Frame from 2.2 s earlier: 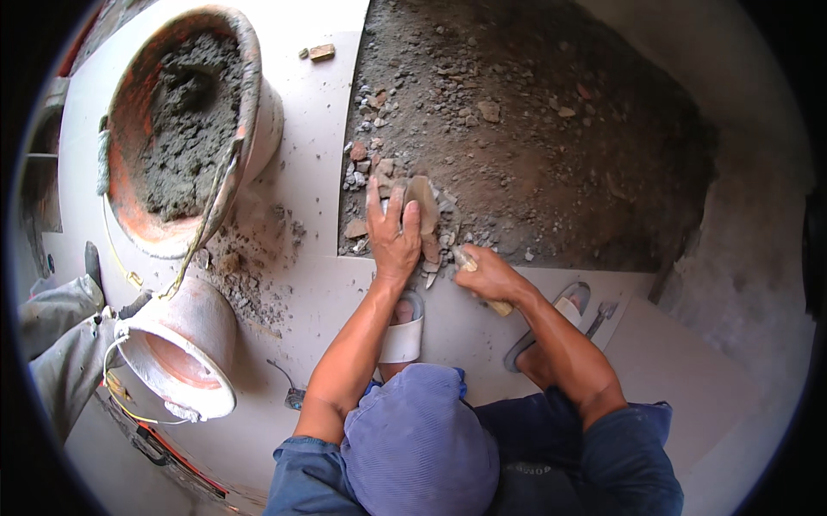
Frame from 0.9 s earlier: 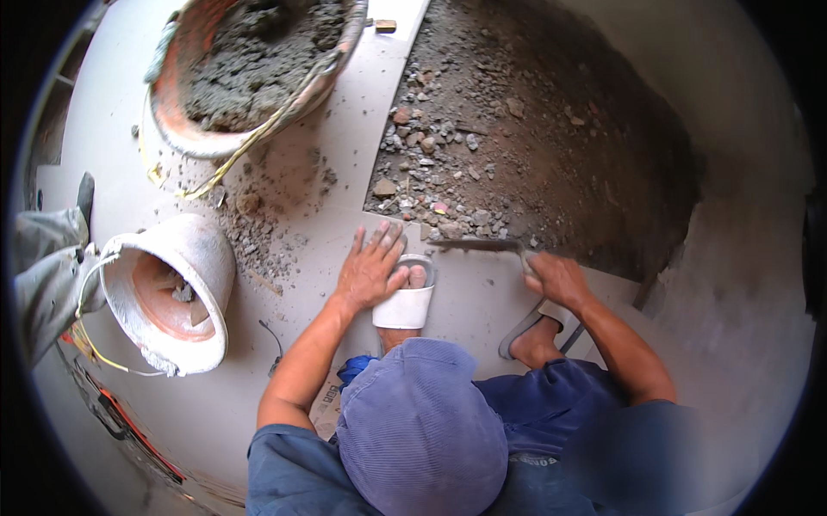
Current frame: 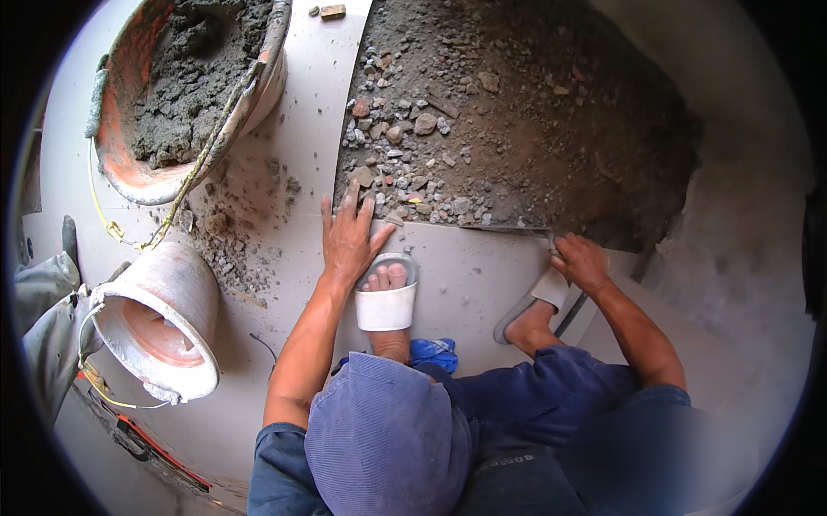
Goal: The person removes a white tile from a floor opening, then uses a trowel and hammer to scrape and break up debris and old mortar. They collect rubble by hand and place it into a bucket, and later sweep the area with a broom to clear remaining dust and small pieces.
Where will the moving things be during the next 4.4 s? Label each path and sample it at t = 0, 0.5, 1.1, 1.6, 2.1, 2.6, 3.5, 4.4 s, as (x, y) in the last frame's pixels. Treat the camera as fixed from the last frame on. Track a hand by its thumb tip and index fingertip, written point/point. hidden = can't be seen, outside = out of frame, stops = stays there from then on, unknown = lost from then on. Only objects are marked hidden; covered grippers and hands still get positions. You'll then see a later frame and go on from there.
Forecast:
steel trowel with wooden handle: (523, 231) (471, 119) (432, 162) (440, 212) (393, 230) (235, 266) (444, 175) (570, 143)
scoop of stone rubble: hidden (397, 148) (392, 152) (396, 176) (297, 178) (158, 328) stops
left hand: (386, 229)/(369, 200) (377, 182)/(349, 157) (392, 178)/(348, 162) (413, 166)/(398, 151) (309, 207)/(292, 183) (197, 382)/(177, 361) (288, 207)/(277, 184) (385, 178)/(351, 150)
right hand: (552, 260)/(559, 249) (502, 169)/(512, 163) (445, 189)/(456, 185) (446, 226)/(454, 223) (410, 285)/(433, 266) (334, 319)/(315, 288) (469, 230)/(480, 221) (558, 152)/(569, 153)

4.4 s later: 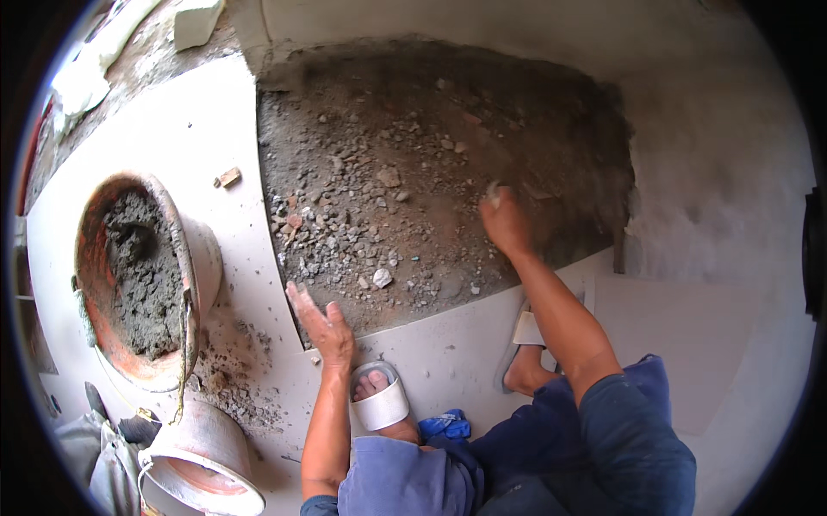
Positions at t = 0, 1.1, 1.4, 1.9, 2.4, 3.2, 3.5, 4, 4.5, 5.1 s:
steel trowel with wooden handle: (491, 188) (370, 217) (357, 215) (411, 263) (357, 265) (263, 394) (173, 459) (341, 169) (364, 284) (373, 297)
scoop of stone rubble: hidden hidden hidden (336, 263) (315, 250) (198, 351) (189, 467) (201, 463) hidden hidden
left hand: (333, 303)/(299, 286) (338, 280)/(295, 268) (335, 277)/(291, 260) (332, 277)/(292, 255) (331, 269)/(288, 252) (201, 425)/(153, 392) (179, 515)/(167, 515) (359, 322)/(328, 305) (293, 316)/(301, 299) (366, 306)/(348, 287)
right hand: (483, 203)/(494, 197) (418, 259)/(410, 235) (409, 253)/(403, 237) (413, 322)/(422, 317) (368, 306)/(376, 296) (322, 464)/(317, 434) (253, 481)/(236, 461) (379, 217)/(388, 201) (420, 299)/(417, 283) (409, 326)/(408, 321)

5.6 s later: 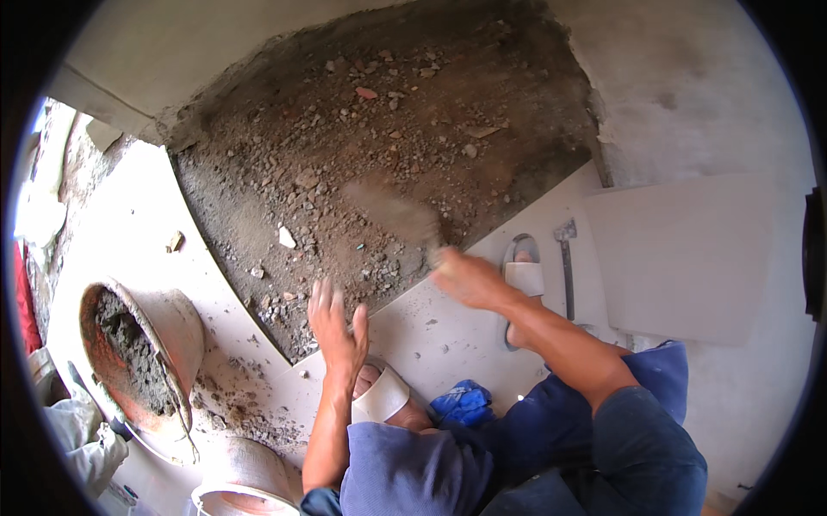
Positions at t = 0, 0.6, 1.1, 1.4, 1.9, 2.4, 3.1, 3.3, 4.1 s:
steel trowel with wooden handle: (404, 219) (360, 275) (383, 243) (349, 206) (246, 147) (294, 97) (409, 83) (450, 79) (489, 39)
left hand: (361, 311)/(339, 289) (283, 334)/(270, 313) (289, 373)/(276, 361) (309, 359)/(288, 348) (309, 272)/(284, 261) (316, 274)/(290, 262) (315, 272)/(289, 259) (363, 296)/(340, 275) (352, 464)/(332, 461)
right hand: (434, 276)/(443, 258) (420, 312)/(424, 291) (430, 285)/(438, 268) (375, 260)/(388, 246) (282, 186)/(299, 173) (330, 135)/(346, 118) (418, 121)/(427, 123) (477, 118)/(483, 113) (503, 58)/(505, 47)

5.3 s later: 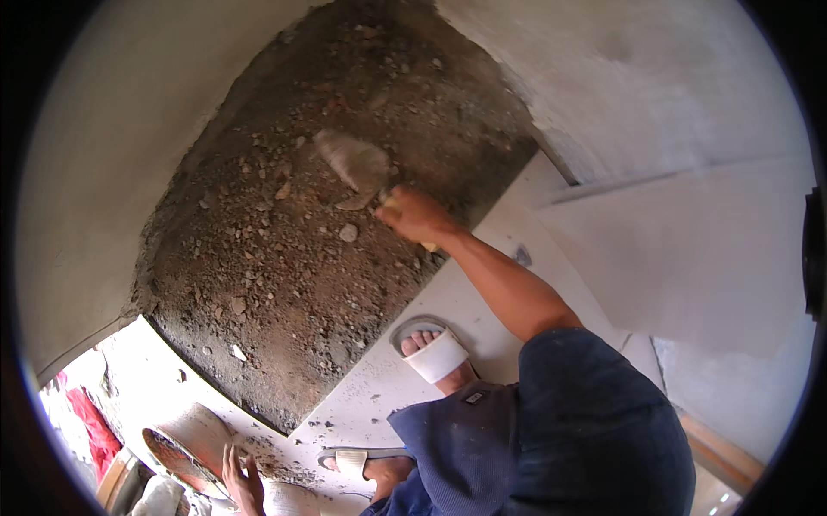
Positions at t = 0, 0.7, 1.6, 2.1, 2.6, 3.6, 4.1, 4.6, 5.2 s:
steel trowel with wooden handle: (360, 166) (418, 277) (452, 174) (479, 189) (481, 196) (464, 206) (452, 213) stops
large orange mortar bucket: (191, 449) (191, 449) (191, 449) (191, 449) (191, 449) (191, 449) (187, 442) (195, 444) (247, 358)
left hand: (249, 460)/(232, 447) (242, 428)/(228, 417) (266, 432)/(261, 426) (316, 386)/(299, 391) (327, 470)/(313, 464) (268, 476)/(269, 463) (251, 482)/(248, 464) (221, 497)/(220, 489) (225, 369)/(230, 384)
right hand: (384, 198)/(399, 189) (470, 289)/(466, 277) (451, 168)/(457, 167) (467, 160)/(474, 154) (457, 161)/(464, 151) (234, 455)/(214, 454) (238, 515)/(233, 506) outside/(195, 509) (239, 304)/(251, 305)

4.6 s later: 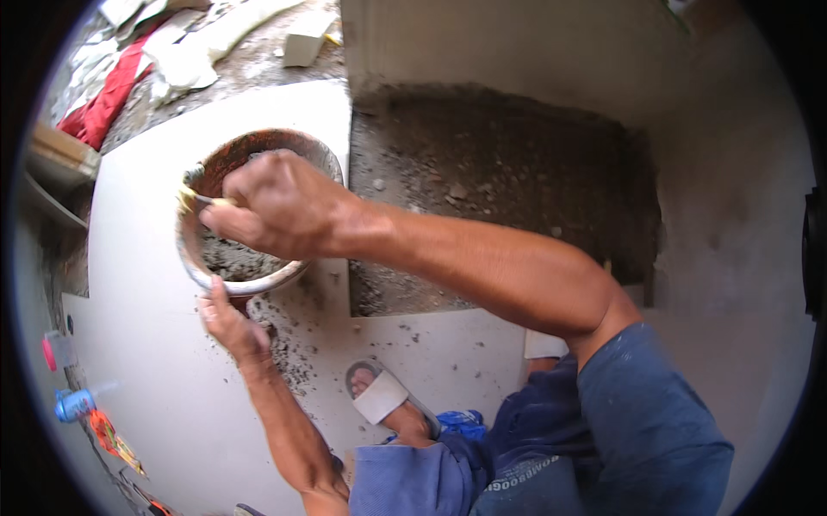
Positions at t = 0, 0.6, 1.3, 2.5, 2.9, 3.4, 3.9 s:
large orange mortar bucket: (258, 217) (455, 218) (493, 202) (356, 243) (161, 24) (185, 11) (185, 11)
left hand: (212, 285)/(216, 280) (493, 199)/(486, 210) (596, 195)/(582, 188) (306, 312)/(327, 275) (144, 269)/(171, 244) (214, 210)/(196, 199) (306, 314)/(291, 295)
right hand: (213, 228)/(236, 231) (544, 188)/(537, 197) (568, 222)/(563, 218) (416, 200)/(424, 202) outside (607, 306)/(610, 303) (588, 371)/(597, 374)

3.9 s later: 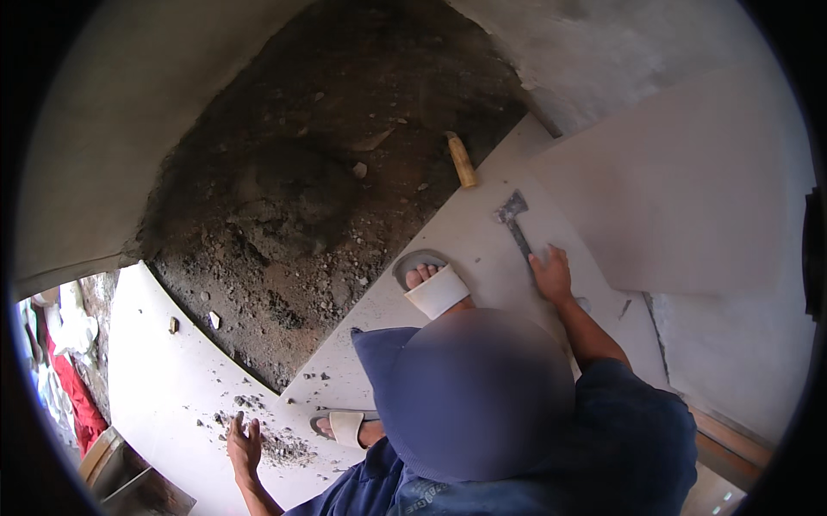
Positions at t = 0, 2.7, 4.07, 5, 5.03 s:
steel trowel with wooden handle: (457, 152) outside outside outside outside
left hand: (253, 425)/(239, 417) outside outside outside/(617, 498) outside/(617, 498)
right hand: (533, 256)/(549, 247) outside (514, 515)/(501, 510) outside unknown

